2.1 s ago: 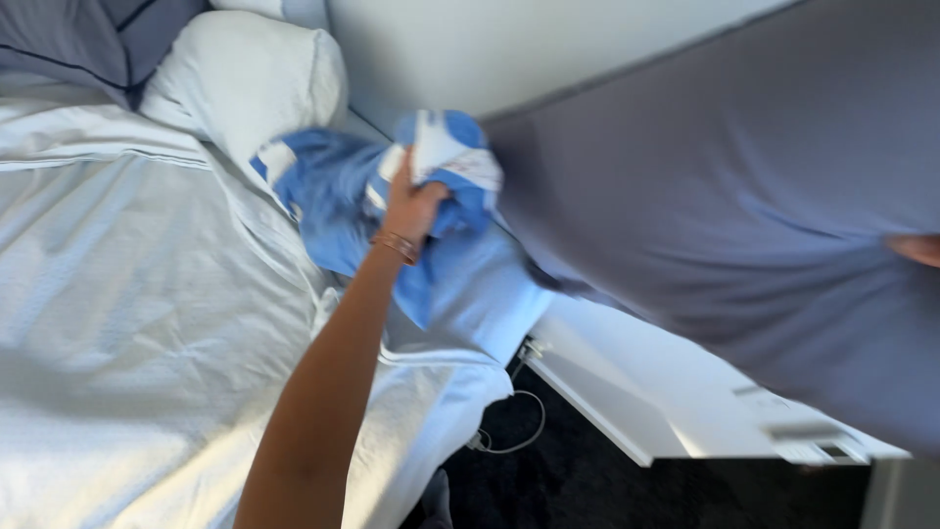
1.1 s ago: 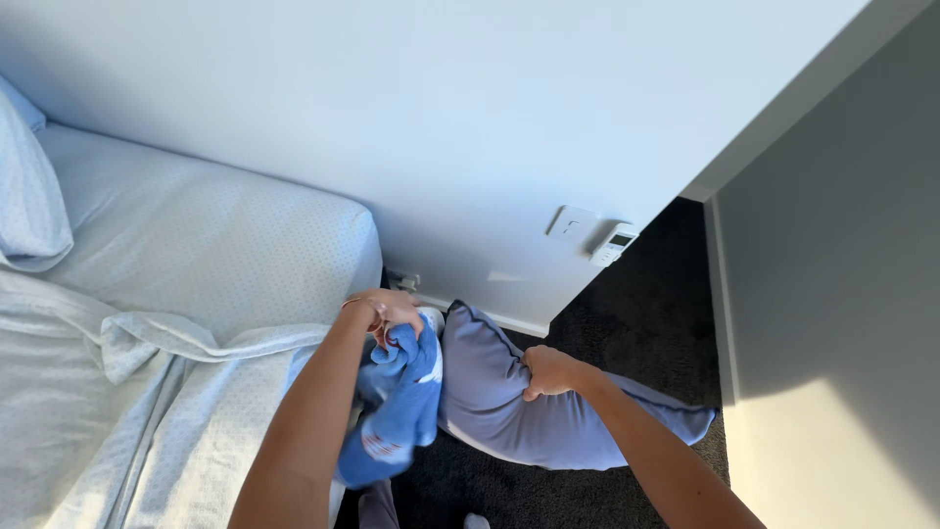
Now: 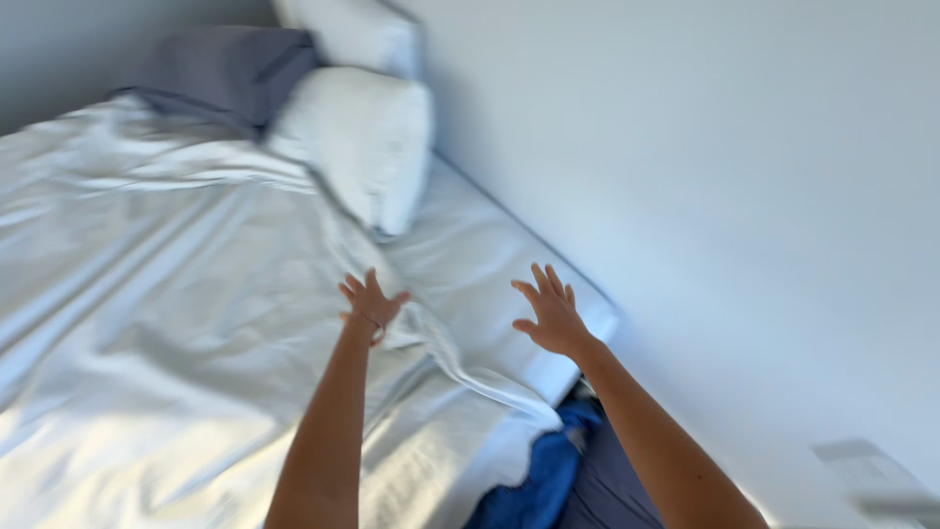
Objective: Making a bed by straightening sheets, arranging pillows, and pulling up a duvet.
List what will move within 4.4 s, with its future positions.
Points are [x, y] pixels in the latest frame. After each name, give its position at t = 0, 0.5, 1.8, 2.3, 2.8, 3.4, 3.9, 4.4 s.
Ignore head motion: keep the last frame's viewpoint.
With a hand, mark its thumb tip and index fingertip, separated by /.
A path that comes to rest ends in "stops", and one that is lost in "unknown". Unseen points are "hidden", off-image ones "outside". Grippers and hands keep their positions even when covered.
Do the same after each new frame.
white patterned pillow: [364, 140] [364, 140] [412, 64] [434, 94] [519, 152] [671, 363] [677, 503] [537, 386]
left hand: [412, 297]/[371, 269] [369, 278]/[328, 275] [480, 159]/[456, 99] [483, 141]/[456, 80] [539, 131]/[559, 80] [752, 310]/[802, 314] [815, 454]/[855, 480] [618, 402]/[638, 370]
right hand: [518, 327]/[514, 286] [500, 191]/[518, 165] [473, 116]/[475, 107] [480, 98]/[485, 81] [577, 102]/[595, 85] [842, 364]/[862, 353] outside/[896, 504] [782, 457]/[773, 447]

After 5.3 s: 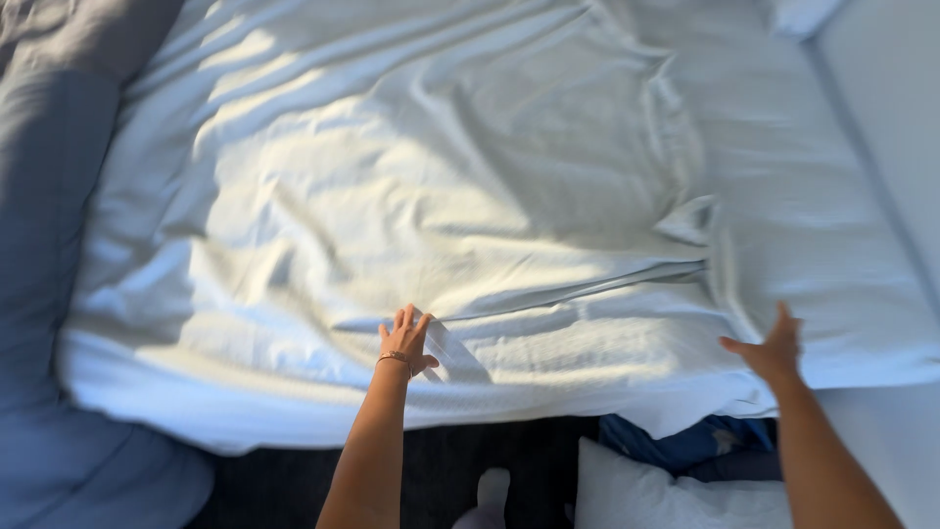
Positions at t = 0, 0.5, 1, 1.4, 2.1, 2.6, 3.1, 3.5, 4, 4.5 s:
white dotted top sheet: [404, 191] [400, 188] [345, 180] [362, 174] [449, 89] [458, 107] [460, 139] [494, 165] [502, 190] [507, 179]
left hand: [435, 367]/[428, 314] [414, 317]/[412, 315] [387, 330]/[381, 325] [405, 346]/[401, 313] [452, 249]/[445, 248] [439, 253]/[441, 253] [478, 260]/[480, 227] [501, 227]/[496, 193] [595, 194]/[592, 164] [413, 118]/[382, 105]
right hand: [715, 338]/[780, 298] [733, 286]/[745, 282] [709, 314]/[706, 285] [675, 306]/[673, 305] [757, 291]/[747, 288] [760, 281]/[751, 284] [613, 261]/[613, 241] [706, 263]/[713, 242] [576, 225]/[581, 201] [740, 243]/[749, 218]

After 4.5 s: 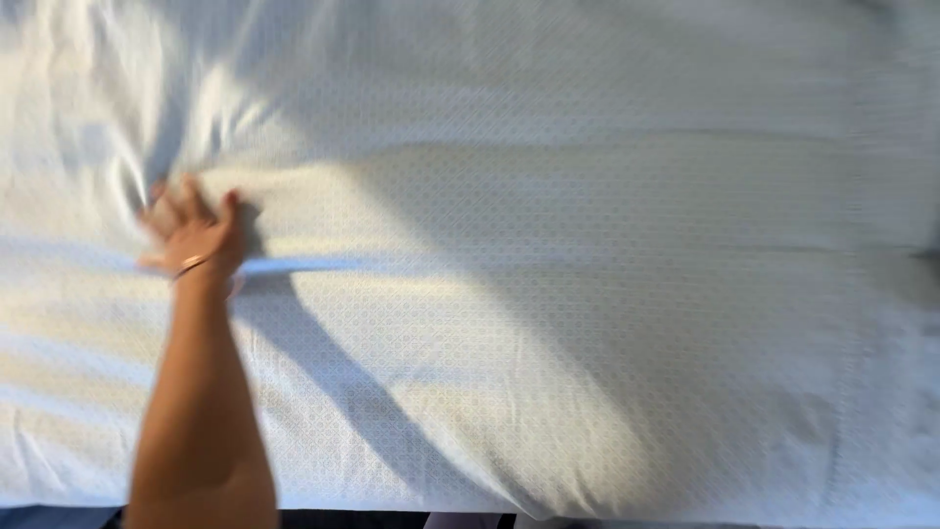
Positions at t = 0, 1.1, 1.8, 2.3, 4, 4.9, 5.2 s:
white dotted top sheet: [426, 220] [199, 80] stops
left hand: [237, 189]/[188, 176] [402, 500]/[367, 469] outside outside outside outside outside
right hand: [840, 198]/[854, 148] [649, 308]/[649, 255] [129, 472]/[91, 427] outside unknown

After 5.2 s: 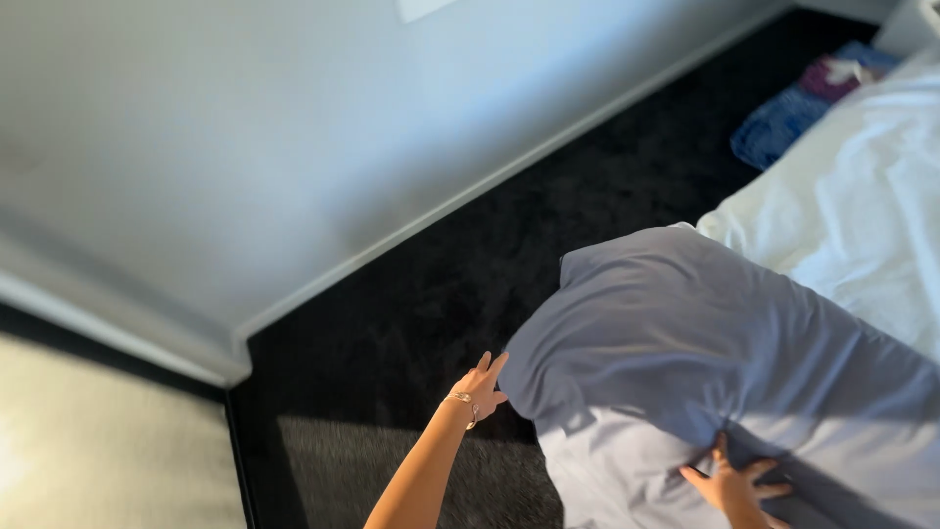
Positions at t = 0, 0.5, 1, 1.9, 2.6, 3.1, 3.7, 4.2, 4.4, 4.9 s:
purple-grey pillow with dark piping: outside outside outside outside outside [916, 53] outside outside outside [638, 135]
left hand: [506, 397]/[505, 351] [525, 262]/[545, 234] [573, 249]/[598, 232] [708, 147]/[728, 135] [809, 75]/[787, 98] [845, 54]/[824, 85] outside outside outside [647, 139]/[642, 157]
right hand: [673, 460]/[719, 433] [663, 469]/[693, 431] [633, 361]/[678, 368] [730, 255]/[770, 263] [784, 211]/[821, 223] [871, 137]/[911, 144] outside outside outside [599, 142]/[603, 141]

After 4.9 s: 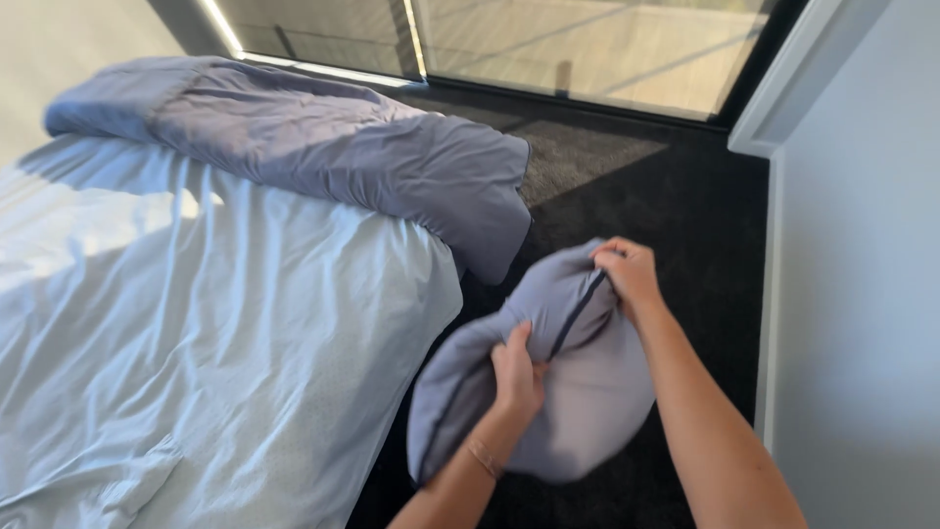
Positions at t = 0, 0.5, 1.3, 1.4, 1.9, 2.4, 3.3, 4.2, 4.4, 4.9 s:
white dotted top sheet: [206, 338] [206, 338] [209, 322] [194, 332] outside [21, 432] [70, 390] [64, 358] [61, 355] [167, 328]
purple-grey pillow with dark piping: [532, 367] [413, 311] stops
left hand: [524, 322]/[520, 328] [353, 274]/[341, 277] outside outside outside outside outside outside outside outside
right hand: [598, 260]/[593, 254] [403, 256]/[406, 236] [185, 425]/[189, 399] [160, 443]/[190, 408] outside outside outside outside outside outside

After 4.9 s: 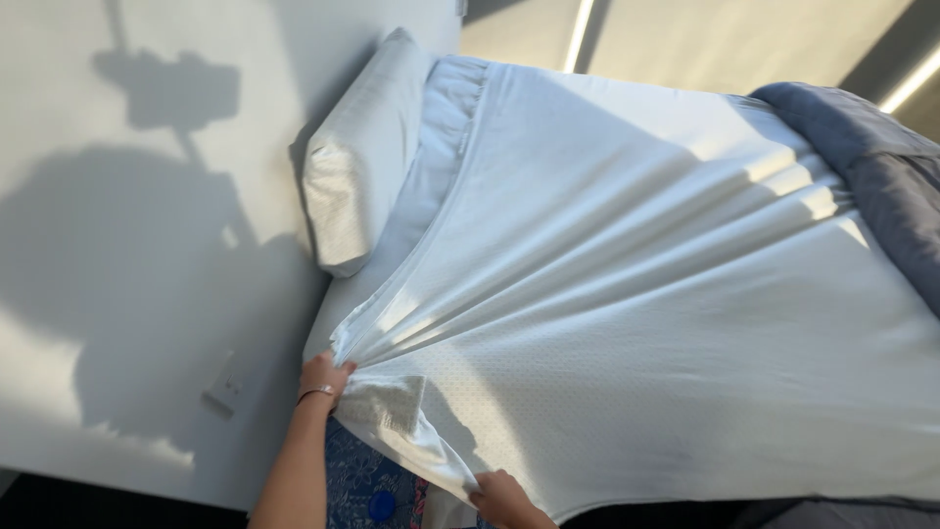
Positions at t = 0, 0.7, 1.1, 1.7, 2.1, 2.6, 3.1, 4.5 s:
white dotted top sheet: [646, 287] [660, 292] [660, 292] [673, 287] [652, 273] [652, 281] [661, 297] [666, 299]
purple-grey pillow with dark piping: [837, 516] [837, 516] [837, 516] [851, 487] outside outside stops
left hand: [357, 364]/[336, 360] [381, 365]/[372, 344] [544, 339]/[537, 323] [678, 391]/[680, 377] [678, 384]/[681, 381] [693, 382]/[689, 380] [698, 390]/[699, 395] [705, 376]/[708, 378]
right hand: [469, 495]/[464, 483] [596, 508]/[600, 490] [783, 498]/[790, 487] [813, 520]/[794, 487] outside [863, 450]/[862, 457] [838, 432]/[840, 451] [838, 397]/[833, 399]

